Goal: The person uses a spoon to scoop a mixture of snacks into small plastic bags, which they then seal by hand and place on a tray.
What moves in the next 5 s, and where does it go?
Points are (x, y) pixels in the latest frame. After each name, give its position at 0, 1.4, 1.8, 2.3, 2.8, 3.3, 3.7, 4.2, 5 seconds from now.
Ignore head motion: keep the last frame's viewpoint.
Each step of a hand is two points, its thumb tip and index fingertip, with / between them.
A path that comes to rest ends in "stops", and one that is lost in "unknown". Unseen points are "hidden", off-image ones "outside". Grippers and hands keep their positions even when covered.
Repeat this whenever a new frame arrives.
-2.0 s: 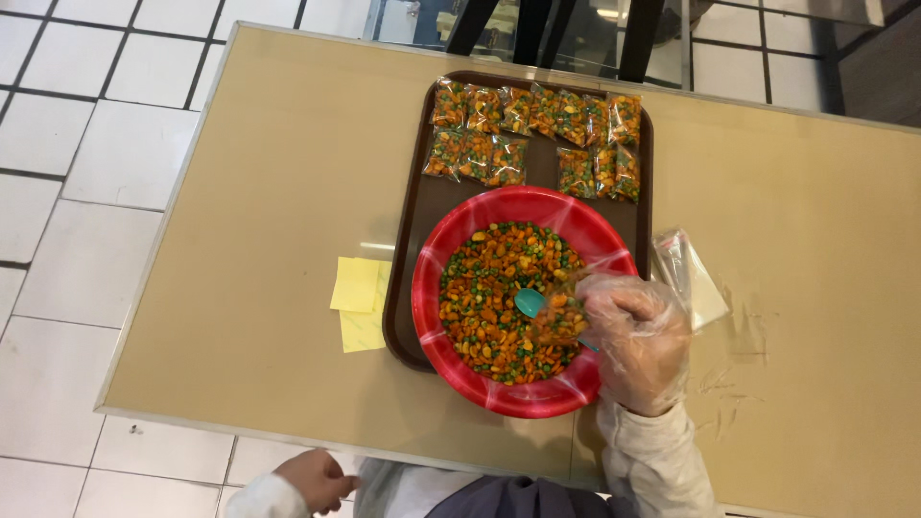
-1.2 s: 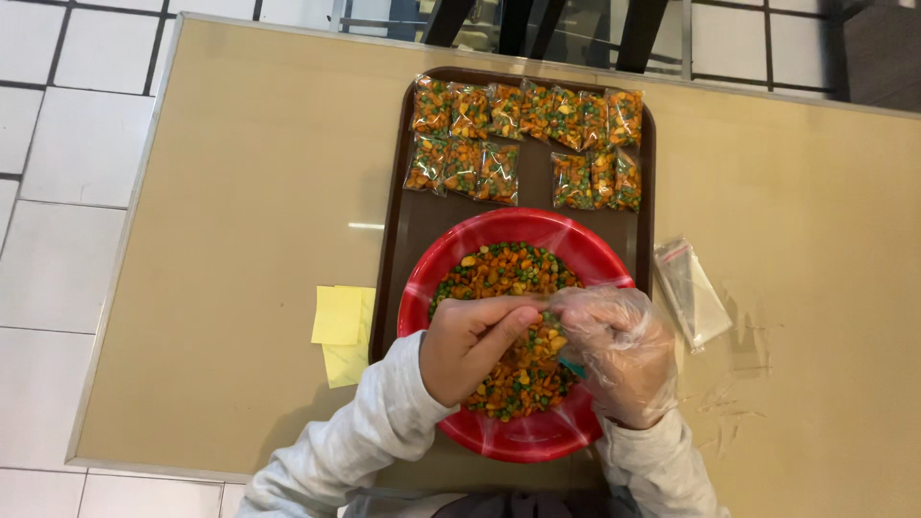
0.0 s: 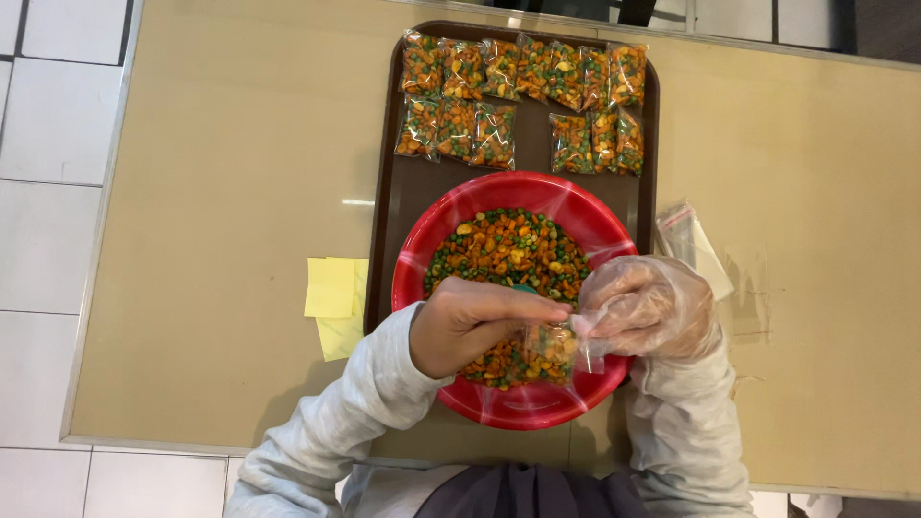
filled clear snack bag: (553, 342) (551, 328) (559, 331) (531, 172) (528, 137) stops
small clear plastic bag: hidden hidden hidden hidden hidden hidden (690, 269) (751, 264) (520, 280)
left hand: (537, 323)/(564, 322) (546, 366)/(543, 344) (552, 355)/(552, 345) (532, 204)/(513, 167) (515, 176)/(528, 163) (499, 174)/(501, 173) (495, 166)/(509, 159) (498, 174)/(527, 166) (558, 310)/(557, 294)
right hand: (594, 360)/(595, 342) (577, 347)/(601, 352) (569, 386)/(594, 286) (688, 302)/(691, 303) (711, 277)/(712, 273) (658, 311)/(685, 302) (668, 303)/(671, 305) (726, 265)/(717, 287) (545, 334)/(570, 302)

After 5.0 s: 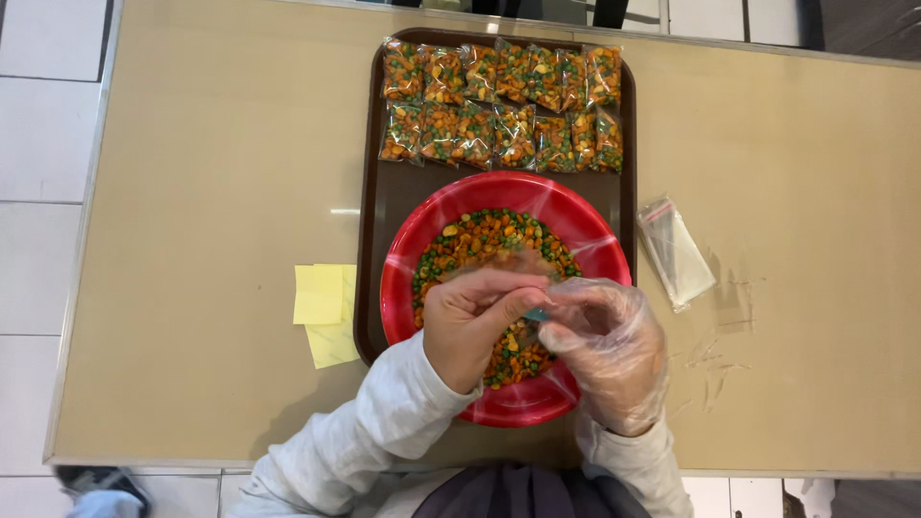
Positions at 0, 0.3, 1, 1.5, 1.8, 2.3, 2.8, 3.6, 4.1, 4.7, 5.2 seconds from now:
small clear plastic bag: (507, 276) (482, 274) (480, 296) (484, 288) (493, 287) (512, 294) (506, 307) (433, 296) (431, 293) (450, 301) (444, 300)
teal plastic spoon: (541, 317) (541, 317) (541, 317) (541, 317) (541, 317) (541, 317) (536, 316) (529, 315) (547, 273) (520, 295) (524, 297)
left hand: (545, 304)/(543, 288) (513, 298)/(517, 285) (534, 331)/(535, 316) (522, 316)/(557, 295) (541, 321)/(563, 327) (535, 320)/(577, 335) (509, 330)/(470, 247) (406, 279)/(399, 261) (404, 276)/(396, 257) (425, 279)/(417, 257) (423, 279)/(419, 258)
right hand: (533, 327)/(556, 295) (581, 313)/(600, 317) (540, 343)/(547, 339) (600, 377)/(539, 337) (550, 357)/(541, 334) (544, 371)/(554, 326) (540, 314)/(558, 306) (547, 327)/(534, 314) (551, 292)/(559, 280) (530, 317)/(534, 319) (642, 332)/(650, 334)

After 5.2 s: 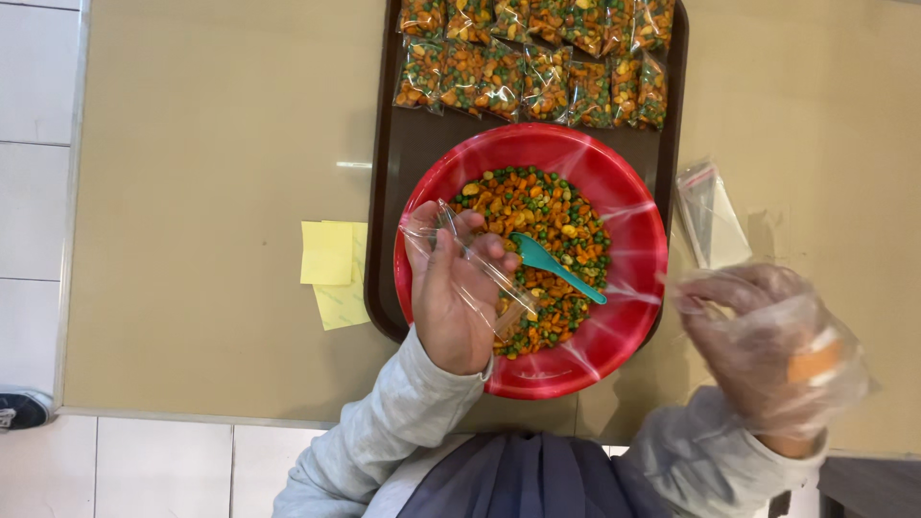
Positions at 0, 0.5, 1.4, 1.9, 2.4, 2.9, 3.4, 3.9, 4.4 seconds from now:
small clear plastic bag: (466, 266) (469, 260) (433, 262) (431, 257) (447, 253) (501, 271) (492, 262) (471, 254) (464, 252)
teal plastic spoon: (553, 266) (553, 266) (534, 266) (507, 278) (591, 280) (562, 293) (586, 308) (551, 248) (537, 255)
left hand: (445, 242)/(440, 219) (444, 242)/(440, 219) (404, 241)/(399, 214) (400, 242)/(393, 213) (408, 234)/(405, 206) (468, 248)/(465, 226) (455, 241)/(458, 223) (433, 235)/(438, 209) (421, 240)/(426, 208)
right hand: (677, 308)/(687, 310) (724, 359)/(682, 271) (556, 252)/(538, 256) (531, 265)/(510, 274) (651, 267)/(621, 273) (603, 301)/(582, 300) (557, 235)/(582, 222) (585, 249)/(576, 255) (568, 236)/(548, 250)

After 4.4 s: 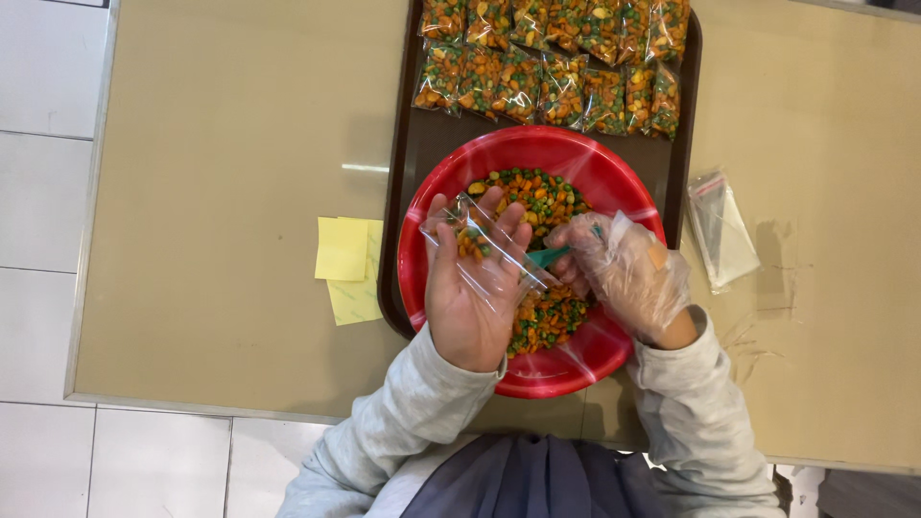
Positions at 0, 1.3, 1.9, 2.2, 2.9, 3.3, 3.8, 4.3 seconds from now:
small clear plastic bag: (481, 249) (514, 260) (539, 252) (532, 250) (502, 236) (503, 230) (495, 238) (490, 233)
teal plastic spoon: (551, 255) (586, 286) (614, 267) (591, 269) (654, 272) (565, 255) (544, 263) (570, 278)
left hand: (440, 236)/(445, 204) (483, 243)/(479, 215) (520, 253)/(501, 210) (524, 257)/(505, 209) (490, 249)/(470, 200) (452, 230)/(460, 189) (454, 233)/(463, 187) (452, 233)/(438, 184)
right hand: (583, 236)/(562, 250) (653, 289)/(620, 290) (668, 275)/(636, 274) (630, 297)/(612, 287) (698, 317)/(691, 305) (591, 253)/(590, 249) (570, 241)/(553, 249) (627, 245)/(600, 263)

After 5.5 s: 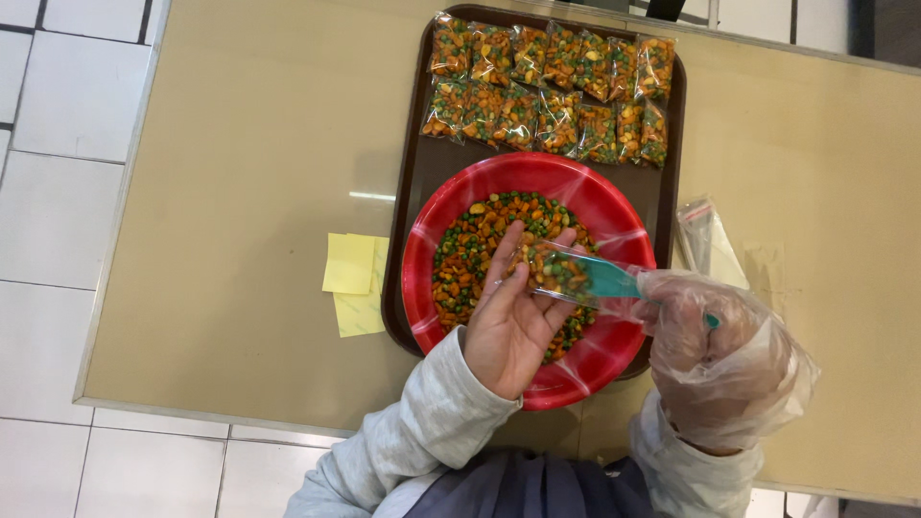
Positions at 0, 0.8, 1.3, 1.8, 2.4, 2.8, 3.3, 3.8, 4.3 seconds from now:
small clear plastic bag: (558, 272) (543, 261) (517, 249) (519, 258) (514, 256) (529, 269) (557, 266) (562, 276) (509, 247)
teal plastic spoon: (627, 285) (681, 302) (550, 278) (532, 307) (555, 303) (646, 276) (638, 258) (643, 266) (594, 261)
left hand: (526, 277)/(521, 234) (495, 262)/(506, 224) (472, 252)/(477, 208) (487, 261)/(486, 214) (472, 259)/(465, 210) (483, 268)/(473, 223) (533, 286)/(546, 255) (545, 303)/(565, 277) (489, 277)/(504, 254)
right hand: (684, 294)/(657, 298) (726, 356)/(707, 335) (606, 263)/(595, 268) (554, 290)/(543, 311) (591, 273)/(572, 302) (693, 260)/(678, 269) (712, 236)/(673, 256) (727, 272)/(682, 287) (649, 252)/(624, 256)

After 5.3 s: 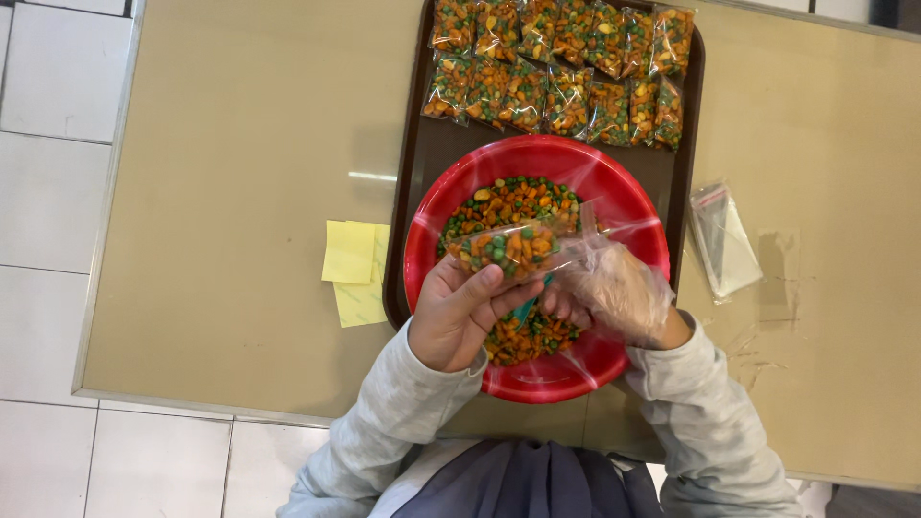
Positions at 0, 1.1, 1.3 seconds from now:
small clear plastic bag: (515, 249) (557, 265) (553, 266)
teal plastic spoon: (532, 296) (647, 250) (635, 261)
left hand: (498, 276)/(505, 241) (533, 293)/(550, 259) (533, 291)/(552, 259)
right hand: (544, 271)/(537, 288) (736, 209)/(692, 248) (718, 239)/(666, 264)

